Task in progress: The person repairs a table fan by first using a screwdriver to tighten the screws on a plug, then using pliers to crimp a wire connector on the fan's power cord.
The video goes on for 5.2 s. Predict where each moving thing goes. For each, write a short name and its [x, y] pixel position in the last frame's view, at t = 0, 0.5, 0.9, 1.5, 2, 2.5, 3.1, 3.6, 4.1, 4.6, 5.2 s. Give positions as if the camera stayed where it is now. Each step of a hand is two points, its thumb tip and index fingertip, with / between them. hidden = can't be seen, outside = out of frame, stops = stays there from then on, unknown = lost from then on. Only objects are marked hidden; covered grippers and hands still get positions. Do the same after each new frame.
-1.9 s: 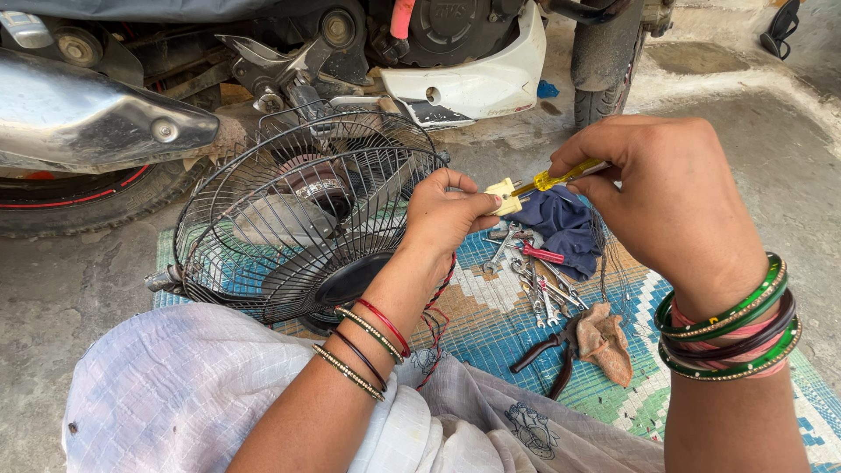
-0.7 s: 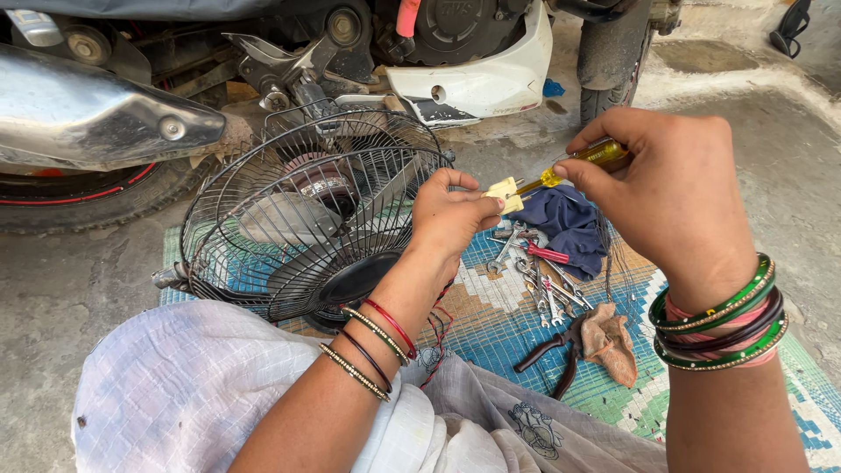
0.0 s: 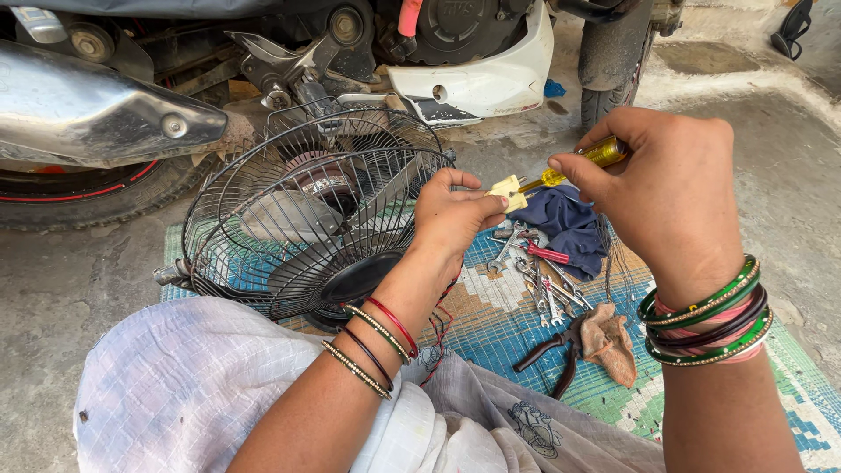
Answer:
cream two-pin plug with red-black cord: [509, 193] [509, 190] [509, 190] [509, 190] [511, 190] [506, 194] [497, 192] [491, 188] [496, 188] [505, 196] [549, 207]
yellow-handled screwdriver: [570, 167] [571, 166] [570, 165] [570, 165] [572, 165] [557, 173] [555, 170] [553, 164] [619, 130] [549, 201] [504, 301]
left hand: [504, 202]/[478, 181] [504, 199]/[479, 181] [504, 199]/[479, 180] [504, 199]/[479, 182] [505, 199]/[480, 181] [501, 205]/[476, 184] [494, 197]/[468, 183] [489, 195]/[464, 189] [490, 200]/[470, 180] [501, 214]/[485, 182] [541, 218]/[545, 197]
right hand: [558, 157]/[587, 148] [560, 150]/[587, 149] [558, 151]/[586, 150] [557, 151]/[585, 149] [559, 151]/[586, 151] [555, 182]/[563, 154] [543, 164]/[560, 163] [543, 154]/[563, 157] [619, 118]/[631, 123] [562, 198]/[556, 195] [509, 307]/[505, 298]

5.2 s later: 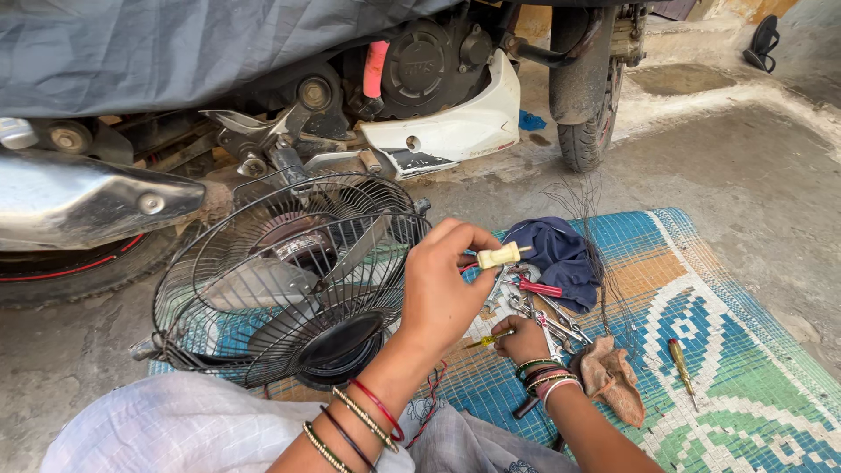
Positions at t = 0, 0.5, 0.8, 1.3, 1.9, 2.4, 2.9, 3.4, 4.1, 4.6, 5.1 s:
cream two-pin plug with red-black cord: [499, 255] [521, 271] [525, 272] [494, 250] [460, 234] [456, 235] [458, 235] [456, 236] [454, 236] stops
yellow-handled screwdriver: [494, 338] [495, 358] [496, 355] [508, 302] [544, 185] [519, 199] [514, 201] [504, 204] [494, 212] [488, 220] [485, 221]
left hand: [494, 266]/[493, 246] [505, 285]/[501, 276] [505, 289]/[505, 284] [497, 266]/[486, 242] [450, 238]/[459, 239] [447, 236]/[457, 240] [451, 236]/[461, 240] [450, 237]/[459, 242] [447, 239]/[456, 242] [447, 242]/[456, 242] [451, 250]/[454, 239]
right hand: [499, 344]/[495, 335] [504, 364]/[503, 357] [506, 371]/[506, 357] [519, 291]/[521, 302] [579, 155]/[581, 153] [531, 175]/[537, 166] [522, 172]/[534, 169] [501, 178]/[523, 175] [480, 213]/[500, 194] [482, 231]/[494, 209] [470, 220]/[499, 208]

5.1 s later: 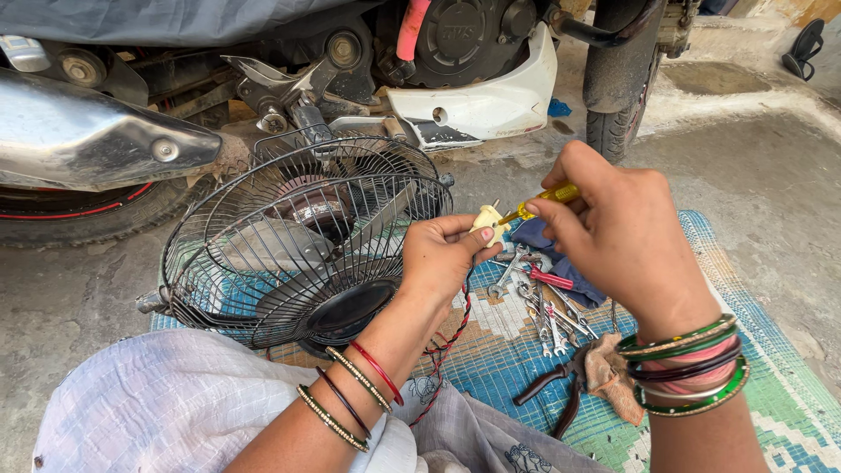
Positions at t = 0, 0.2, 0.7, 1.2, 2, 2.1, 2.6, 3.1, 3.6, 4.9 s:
cream two-pin plug with red-black cord: [489, 222] [485, 219] [488, 214] [489, 221] [491, 218] [492, 219] [528, 256] [520, 306] [528, 317] [500, 313]
yellow-handled screwdriver: [541, 202] [543, 197] [571, 206] [492, 347] [486, 356] stops
left hand: [490, 230]/[493, 220] [486, 223]/[491, 215] [481, 216]/[484, 213] [488, 228]/[487, 222] [485, 220]/[490, 217] [485, 221]/[489, 217] [466, 202]/[476, 208] [469, 203]/[482, 213] [472, 206]/[484, 218] [482, 204]/[491, 222]
right hand: [530, 199]/[564, 189] [532, 179]/[565, 187] [584, 200]/[583, 199] [505, 351]/[508, 349] [499, 224]/[499, 216] [497, 226]/[496, 215] [535, 254]/[528, 251] [512, 312]/[522, 304] [522, 307]/[521, 309] [492, 327]/[526, 304]

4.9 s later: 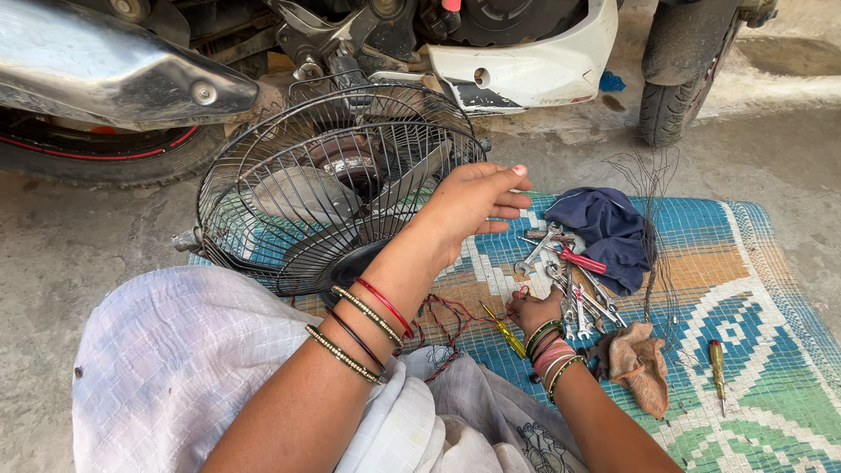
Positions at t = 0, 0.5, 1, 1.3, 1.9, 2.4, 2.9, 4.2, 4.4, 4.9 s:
cream two-pin plug with red-black cord: [524, 289] [541, 284] [544, 278] [534, 285] [546, 282] stops
yellow-handled screwdriver: [505, 330] [505, 330] [505, 330] [505, 330] [505, 330] [505, 330] [492, 313] [510, 314] stops
black table fan with wire grille: [336, 188] [336, 188] [336, 188] [336, 188] [336, 188] [336, 188] [336, 188] [334, 193] [335, 190] [369, 191]
left hand: [520, 168]/[527, 189] [522, 171]/[529, 192] [522, 170]/[529, 191] [521, 172]/[528, 193] [524, 175]/[531, 195] [532, 185]/[535, 200] [537, 191]/[534, 203] [576, 215]/[578, 198] [541, 167]/[537, 136] [366, 208]/[373, 66]
right hand: [512, 304]/[550, 284] [518, 300]/[539, 277] [525, 303]/[544, 280] [518, 309]/[525, 290] [474, 310]/[459, 289] [470, 342]/[454, 324] [499, 325]/[487, 304] [523, 325]/[522, 314] [529, 327]/[530, 318] [535, 329]/[533, 316]

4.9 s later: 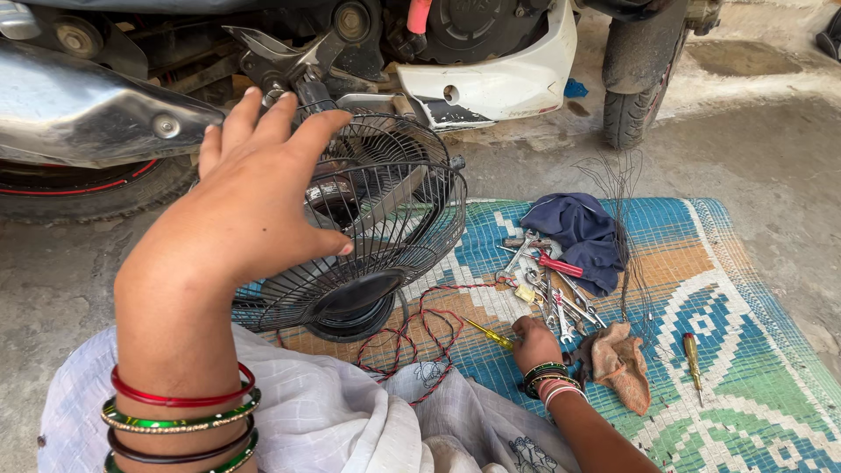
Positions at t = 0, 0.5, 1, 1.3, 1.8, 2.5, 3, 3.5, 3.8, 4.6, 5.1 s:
yellow-handled screwdriver: [494, 336] [494, 338] [472, 354] stops
black table fan with wire grille: [344, 223] [351, 223] [344, 216] [336, 211] [335, 212] [331, 228] [328, 228] [334, 227] [326, 224] stops
left hand: [342, 247]/[340, 106] [333, 229]/[343, 110] [321, 200]/[346, 108] [331, 196]/[353, 110] [339, 200]/[357, 114] [340, 215]/[349, 133] [338, 219]/[347, 136] [347, 202]/[343, 141] [340, 178]/[321, 122] [304, 164]/[286, 135] [320, 163]/[297, 135]
right hand: [520, 342]/[517, 328] [524, 339]/[519, 327] [455, 323]/[445, 314] [409, 351]/[390, 346] [393, 359]/[388, 352] [486, 252]/[483, 251] [434, 186]/[437, 136] [400, 191]/[402, 132] [397, 189]/[406, 133] [399, 191]/[403, 141] [395, 224]/[396, 145]

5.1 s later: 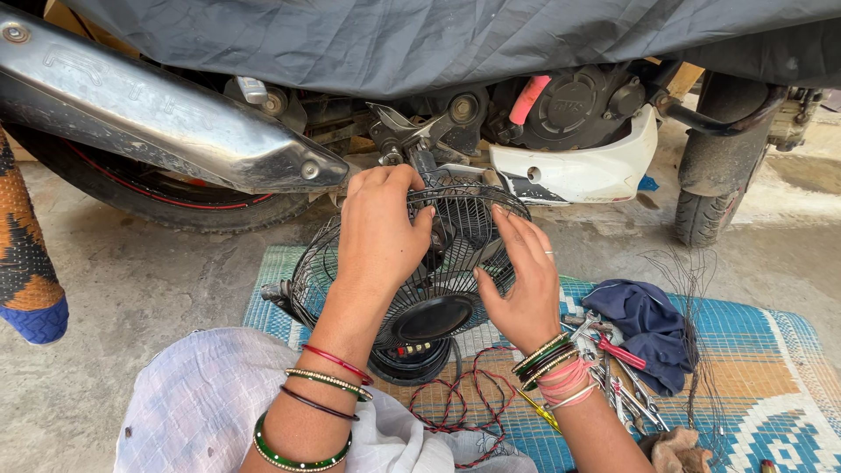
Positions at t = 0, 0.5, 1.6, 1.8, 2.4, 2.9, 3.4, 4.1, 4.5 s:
left hand: [429, 213]/[416, 188] [427, 224]/[422, 194] [439, 232]/[432, 196] [415, 256]/[409, 187] [406, 265]/[391, 170] [411, 260]/[387, 173] [422, 256]/[405, 188] [422, 265]/[407, 177] [422, 274]/[432, 172]
right hand: [481, 273]/[497, 207] [473, 277]/[495, 208] [473, 274]/[526, 206] [474, 272]/[529, 206] [477, 272]/[534, 213] [476, 267]/[540, 230] [503, 244]/[555, 211] [465, 264]/[509, 219] [477, 254]/[491, 243]

